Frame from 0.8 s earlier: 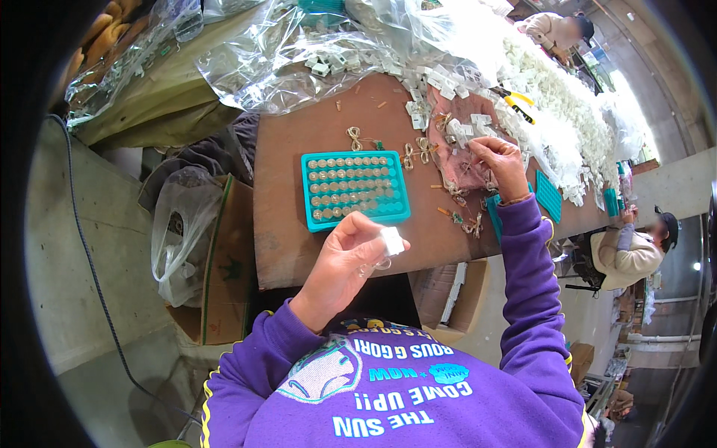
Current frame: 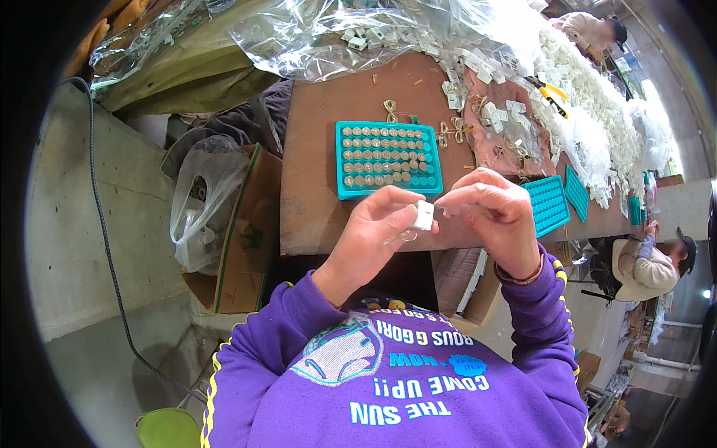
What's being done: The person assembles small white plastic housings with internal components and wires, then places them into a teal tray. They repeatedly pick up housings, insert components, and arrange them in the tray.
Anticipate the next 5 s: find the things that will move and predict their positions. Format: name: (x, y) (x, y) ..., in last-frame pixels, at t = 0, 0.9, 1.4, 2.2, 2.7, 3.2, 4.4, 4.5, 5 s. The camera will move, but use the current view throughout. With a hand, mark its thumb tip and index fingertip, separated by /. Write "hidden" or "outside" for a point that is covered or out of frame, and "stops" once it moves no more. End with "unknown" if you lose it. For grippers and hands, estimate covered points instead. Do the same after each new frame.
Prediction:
small white plastic housing with wire: (423, 216) (427, 219) (430, 225) (429, 222) (432, 229) (429, 218) hidden hidden hidden
coiled wire with green circuit board: (395, 114) (395, 114) (395, 114) (395, 114) (395, 114) (395, 114) (395, 114) (395, 114) (412, 118)
left hand: (409, 208)/(417, 205) (415, 210)/(425, 204) (422, 217)/(429, 209) (417, 213)/(429, 203) (427, 218)/(432, 213) (419, 209)/(427, 202) (400, 110)/(426, 85) (386, 77)/(418, 54) (399, 113)/(402, 106)
right hand: (455, 209)/(445, 201) (447, 218)/(445, 203) (447, 224)/(441, 207) (450, 220)/(443, 203) (446, 230)/(426, 210) (442, 218)/(447, 213) (475, 245)/(478, 242) (478, 247)/(480, 245) (472, 242)/(473, 239)

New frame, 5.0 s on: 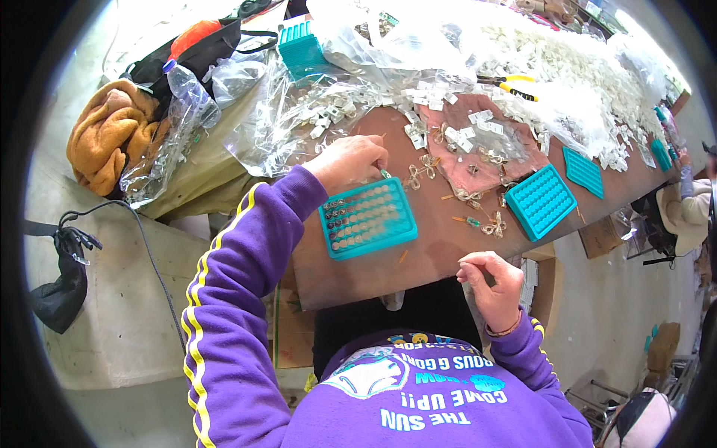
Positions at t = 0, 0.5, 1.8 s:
coiled wire with green circuit board: (384, 172) (428, 222) (487, 256)
left hand: (376, 171)/(378, 163) (423, 228)/(424, 211) (398, 140)/(396, 127)
right hand: (464, 266)/(464, 263) (430, 225)/(431, 204) (488, 253)/(491, 246)

